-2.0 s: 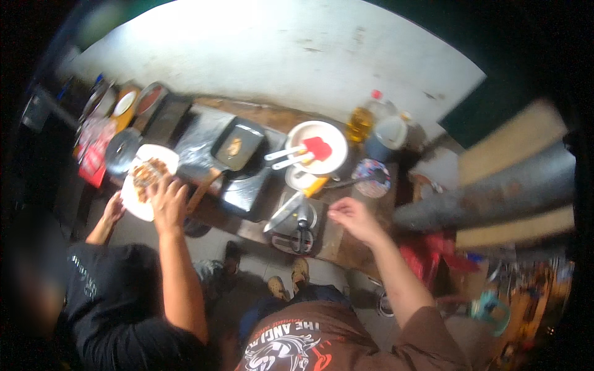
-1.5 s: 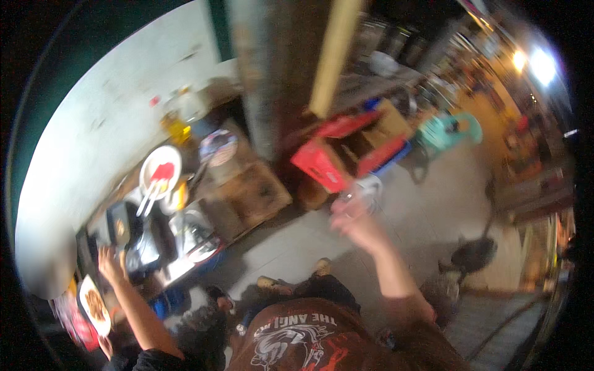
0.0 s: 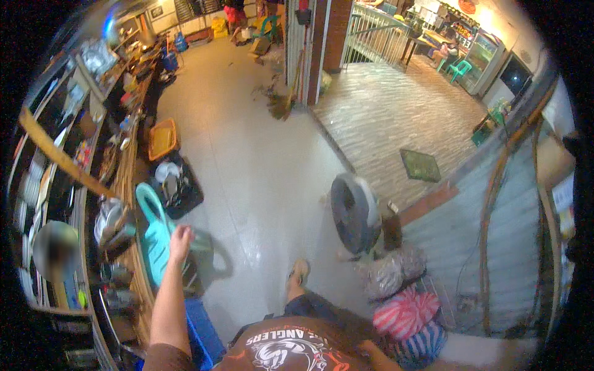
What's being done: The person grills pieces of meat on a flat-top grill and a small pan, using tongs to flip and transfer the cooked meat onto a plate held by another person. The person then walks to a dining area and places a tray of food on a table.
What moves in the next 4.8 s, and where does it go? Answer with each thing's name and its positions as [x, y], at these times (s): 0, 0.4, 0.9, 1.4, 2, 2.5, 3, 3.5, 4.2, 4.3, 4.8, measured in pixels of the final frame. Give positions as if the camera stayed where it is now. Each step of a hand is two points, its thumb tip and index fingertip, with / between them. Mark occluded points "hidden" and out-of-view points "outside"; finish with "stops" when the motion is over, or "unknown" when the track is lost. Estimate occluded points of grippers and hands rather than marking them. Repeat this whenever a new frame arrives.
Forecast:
left hand: [188, 232]/[189, 232] [237, 261]/[233, 264] [290, 82]/[285, 85] [321, 99]/[315, 102] [383, 49]/[380, 50] [397, 77]/[393, 78] [427, 51]/[425, 52] [432, 60]/[430, 61] [416, 54]/[414, 56] [414, 55]/[413, 56] [391, 26]/[389, 26]
right hand: [356, 342]/[359, 346] [376, 186]/[377, 188] [370, 185]/[372, 192] [418, 101]/[419, 105] [421, 102]/[421, 107] [448, 87]/[449, 90] [448, 89]/[449, 92] [453, 69]/[453, 71] [431, 54]/[431, 55] [425, 47]/[425, 49] [414, 47]/[415, 49]

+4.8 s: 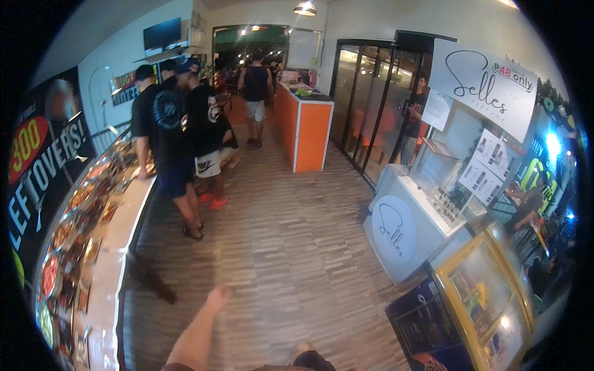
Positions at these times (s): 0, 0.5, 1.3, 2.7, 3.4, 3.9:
left hand: [228, 294]/[225, 290] [252, 275]/[247, 276] [311, 166]/[308, 169] [364, 165]/[360, 168] [381, 156]/[379, 157] [395, 151]/[393, 152]
right hand: outside [357, 253]/[356, 253] [339, 160]/[337, 161] [389, 168]/[390, 172] [399, 161]/[399, 164] [418, 163]/[418, 167]

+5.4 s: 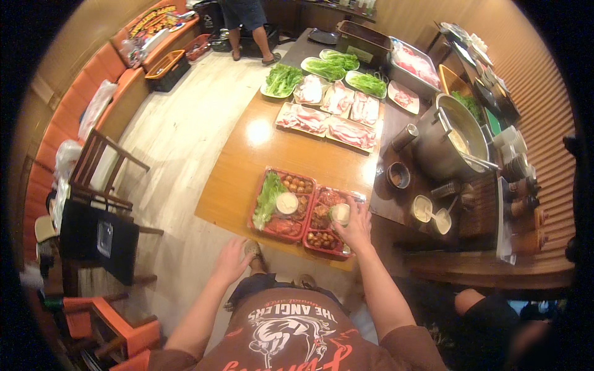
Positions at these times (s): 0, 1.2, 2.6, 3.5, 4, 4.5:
small cup of pale sauce: [341, 213] [344, 169] stops
small cup of pale sauce: [287, 203] [277, 148] stops
clear plastic tray lid: [329, 224] [331, 231] [302, 196] [237, 166] [240, 172] [240, 172]
left hand: [250, 256]/[244, 239] [277, 163]/[264, 145] [265, 188]/[266, 191] [203, 178]/[208, 172] [207, 163]/[216, 151] [178, 160]/[176, 157]
right hand: [338, 223]/[351, 198] [348, 247]/[356, 245] [339, 215]/[343, 216] [213, 184]/[215, 182] [205, 192]/[212, 190] [189, 253]/[194, 256]

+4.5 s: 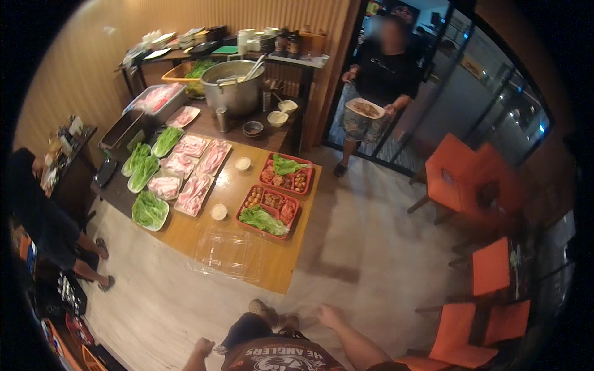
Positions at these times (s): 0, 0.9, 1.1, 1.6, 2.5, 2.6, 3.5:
left hand: [216, 343]/[211, 347] [241, 300]/[240, 296] [278, 304]/[277, 302] [246, 359]/[245, 355] unknown
right hand: [318, 313]/[319, 309] outside outside outside outside unknown

